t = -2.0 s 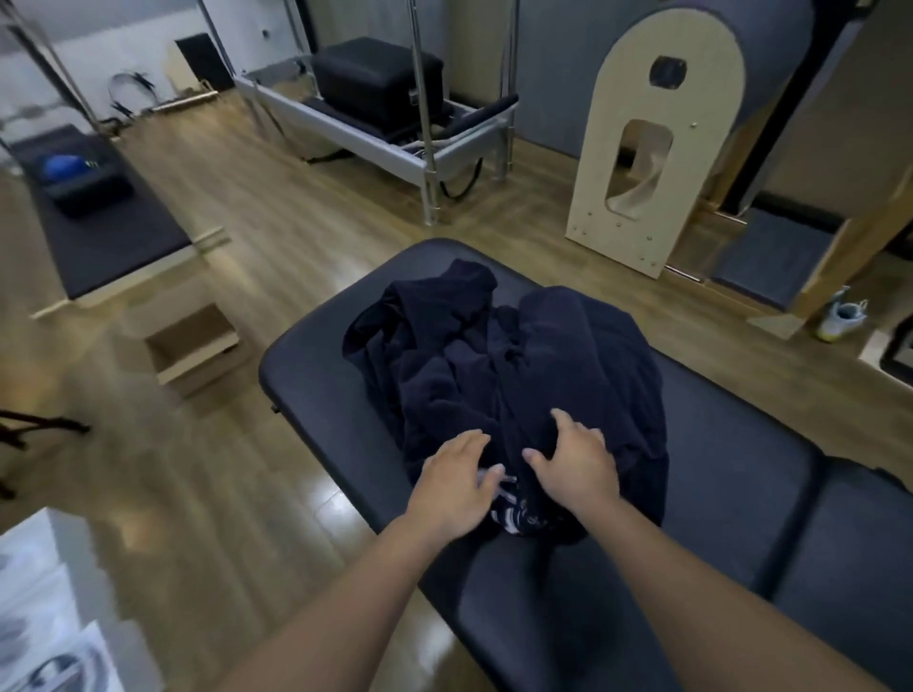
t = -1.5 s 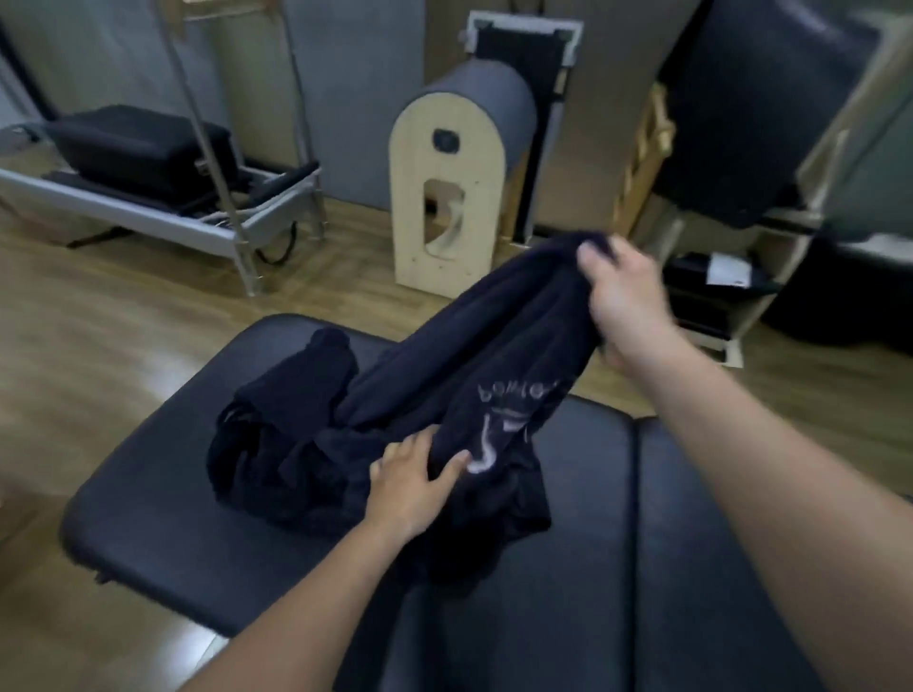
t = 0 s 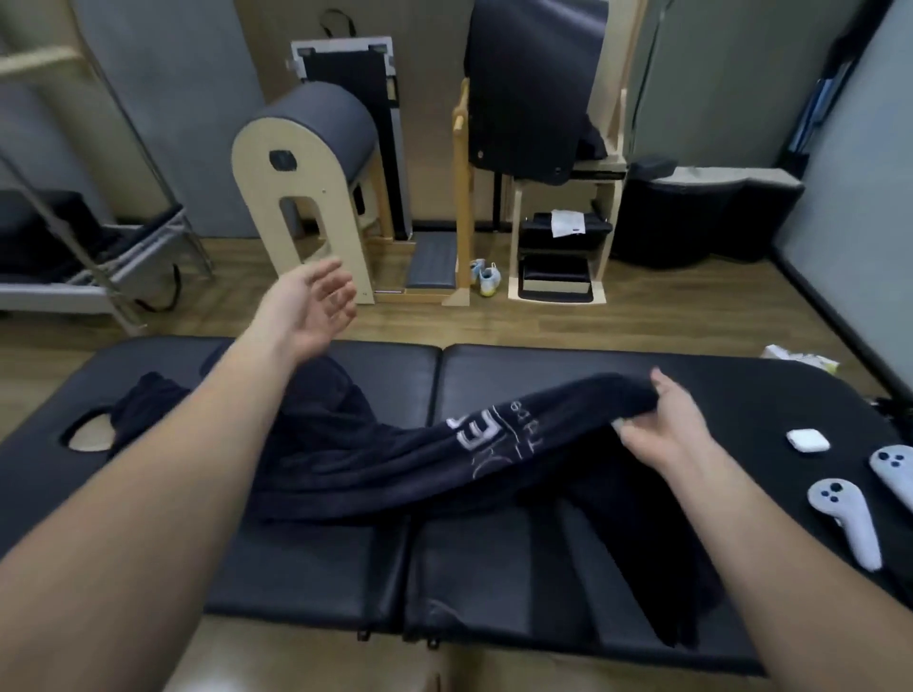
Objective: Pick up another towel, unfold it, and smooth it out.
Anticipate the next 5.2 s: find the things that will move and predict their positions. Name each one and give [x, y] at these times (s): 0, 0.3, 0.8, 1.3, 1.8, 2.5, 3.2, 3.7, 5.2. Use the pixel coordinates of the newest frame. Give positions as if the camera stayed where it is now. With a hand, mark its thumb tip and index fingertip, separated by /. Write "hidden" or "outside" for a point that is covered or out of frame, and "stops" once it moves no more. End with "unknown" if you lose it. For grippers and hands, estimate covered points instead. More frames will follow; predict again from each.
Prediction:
dark navy towel with white logo: [407, 459] [405, 417] [360, 485] [349, 480] [386, 481] [365, 476] [369, 497] [484, 546] [580, 533]
left hand: [340, 273]/[350, 272] [500, 353]/[522, 403] [434, 623]/[433, 580] [432, 481]/[431, 496] [521, 514]/[514, 510] [533, 497]/[535, 497] [481, 576]/[476, 565] outside [752, 651]/[762, 665]
right hand: [645, 372]/[619, 377] [485, 422]/[474, 409] [504, 549]/[528, 549] [465, 554]/[461, 549] [512, 647]/[483, 633] [540, 501]/[535, 488] [529, 394]/[523, 396] [665, 465]/[661, 492] [747, 602]/[739, 611]

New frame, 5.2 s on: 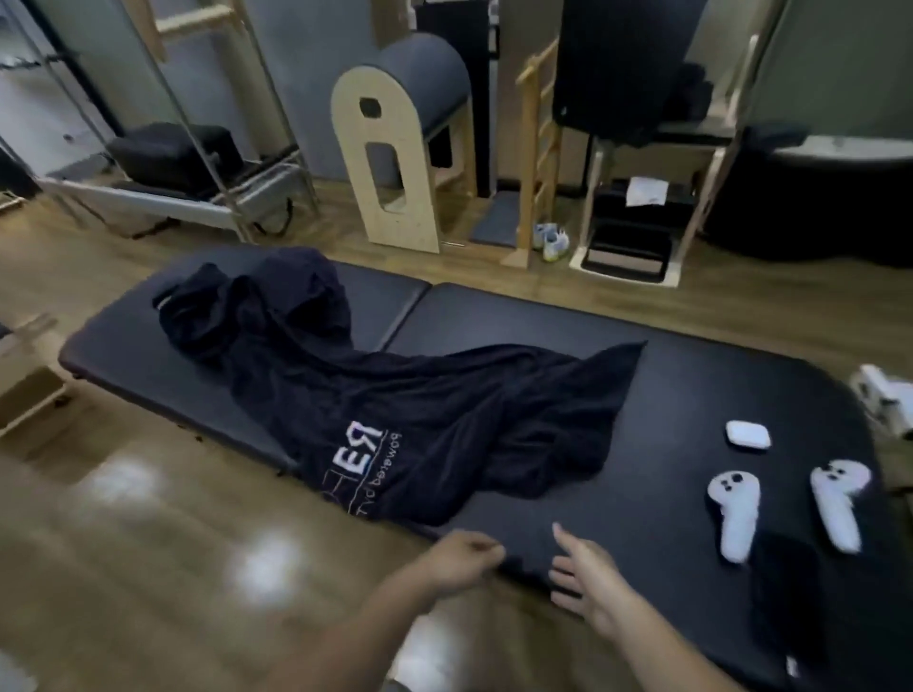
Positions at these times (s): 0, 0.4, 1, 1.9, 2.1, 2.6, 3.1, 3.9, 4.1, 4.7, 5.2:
dark navy towel with white logo: [392, 414] [378, 392] [363, 376] [305, 341] [317, 343] [355, 149] [374, 290] [372, 295] [367, 295] [345, 278] outside
left hand: [506, 550]/[506, 560] [379, 484]/[383, 485] [354, 379]/[366, 357] [277, 303]/[298, 325] [310, 324]/[295, 338] [185, 11]/[234, 21] [277, 309]/[285, 315] [394, 343]/[393, 345] [365, 338]/[374, 318] [322, 222]/[325, 217] outside
right hand: [547, 527]/[560, 545] [564, 467]/[587, 477] [604, 458]/[630, 458] [424, 334]/[418, 340] [457, 326]/[445, 331] [535, 127]/[525, 126] [554, 378]/[546, 375] [449, 350]/[437, 352] [517, 378]/[510, 372] [621, 353]/[622, 343] outside

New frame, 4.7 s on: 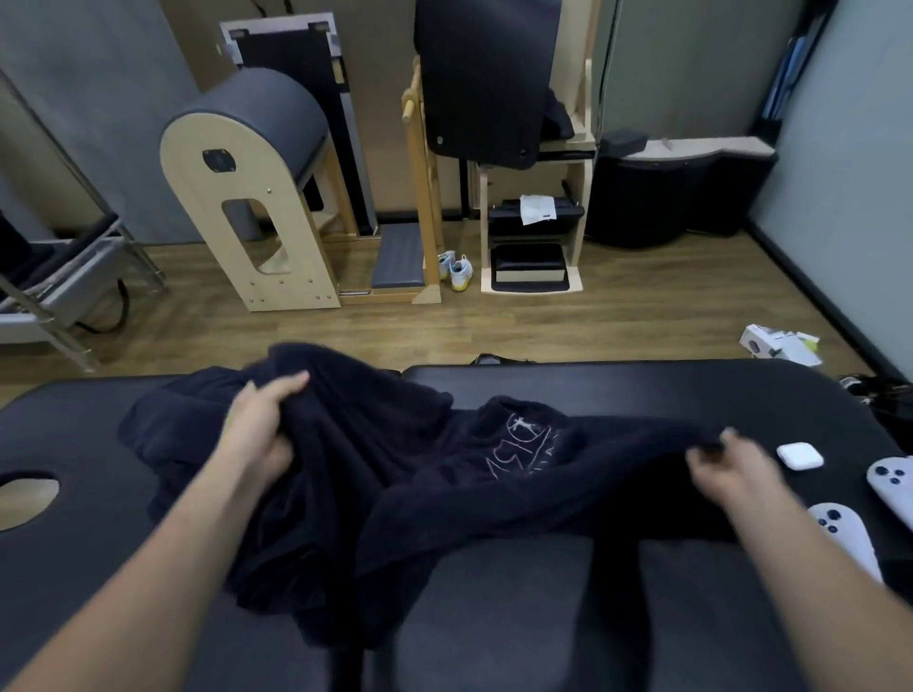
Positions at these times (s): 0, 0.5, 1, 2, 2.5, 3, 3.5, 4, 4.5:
dark navy towel with white logo: [421, 478] [524, 38] [468, 451] [479, 473] [477, 474] [479, 461] [473, 480] [470, 487] [467, 486]
left hand: [311, 375]/[303, 362] outside [417, 529]/[413, 545] [482, 552]/[486, 559] [504, 590]/[503, 518] [437, 537]/[435, 531] [309, 540]/[330, 532] [344, 548]/[359, 562] [325, 551]/[351, 556]
right hand: [718, 431]/[716, 420] outside [443, 543]/[423, 548] [494, 567]/[531, 537] [482, 533]/[497, 475] [520, 537]/[506, 530] [658, 523]/[642, 493] [678, 521]/[671, 504] [658, 493]/[656, 491]

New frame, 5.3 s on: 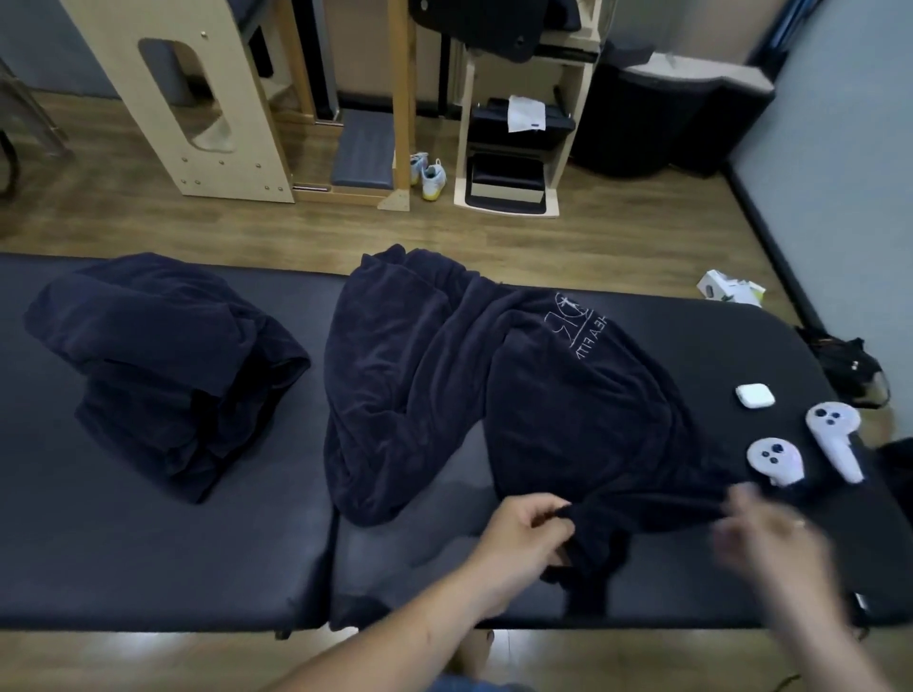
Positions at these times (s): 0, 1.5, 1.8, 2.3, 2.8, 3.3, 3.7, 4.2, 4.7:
dark navy towel with white logo: [506, 392] [472, 382] [456, 398] [584, 480] [618, 426] [523, 439] [564, 473] [602, 438] [563, 454]
left hand: [568, 526]/[591, 528] [561, 417]/[549, 393] [455, 407]/[438, 394] [415, 407]/[393, 426] [476, 175]/[510, 178] [503, 505]/[490, 469] [468, 394]/[471, 412] [503, 245]/[521, 233] [540, 434]/[551, 433]
right hand: [709, 486]/[679, 524] [509, 457]/[530, 414] [461, 464]/[472, 451] [845, 436]/[858, 417] outside [519, 523]/[514, 535] [641, 520]/[622, 497] [891, 381]/[814, 382] [641, 401]/[630, 406]

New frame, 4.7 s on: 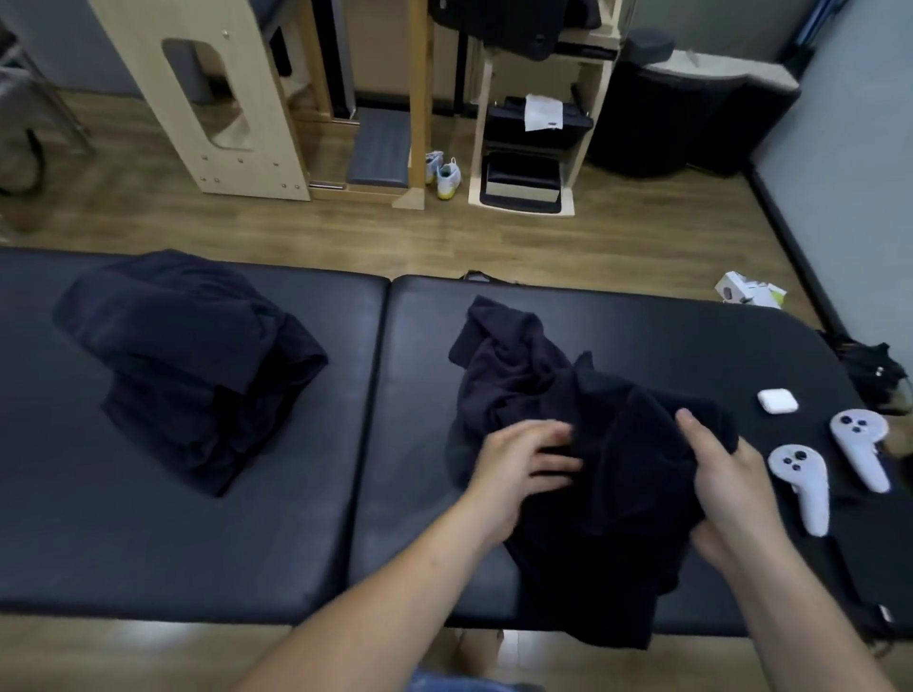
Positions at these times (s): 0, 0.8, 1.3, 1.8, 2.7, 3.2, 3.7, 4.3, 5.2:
dark navy towel with white logo: [585, 457] [514, 465] [459, 450] [475, 468] [423, 474] [422, 482] [417, 499] [427, 529] [460, 505]
left hand: [561, 436]/[572, 435] [366, 376]/[374, 352] [513, 468]/[491, 439] [324, 455]/[328, 431] [292, 467]/[275, 476] [304, 489]/[314, 427] [300, 418]/[286, 358] [395, 579]/[285, 618] [469, 387]/[469, 364]
right hand: [667, 405]/[654, 409] [639, 526]/[637, 504] [508, 565]/[505, 528] [745, 444]/[729, 449] [455, 435]/[471, 418] [393, 513]/[375, 466] [452, 394]/[431, 400] [497, 392]/[483, 398] [497, 410]/[487, 379]

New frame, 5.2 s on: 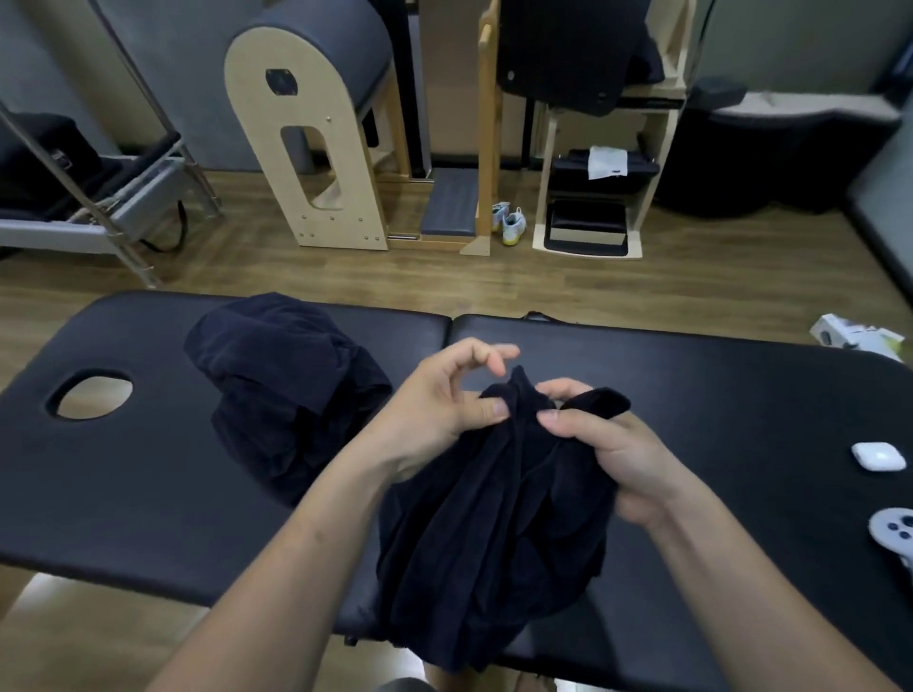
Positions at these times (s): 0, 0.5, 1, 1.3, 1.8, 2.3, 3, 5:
dark navy towel with white logo: [492, 514] [481, 430] [500, 444] [509, 435] [459, 441] [465, 443] [479, 447] [669, 34]
right hand: [528, 428]/[520, 400] outside [738, 442]/[734, 449] [716, 319]/[719, 323] [483, 463]/[474, 465] [474, 447]/[473, 445] [497, 538]/[489, 519] outside

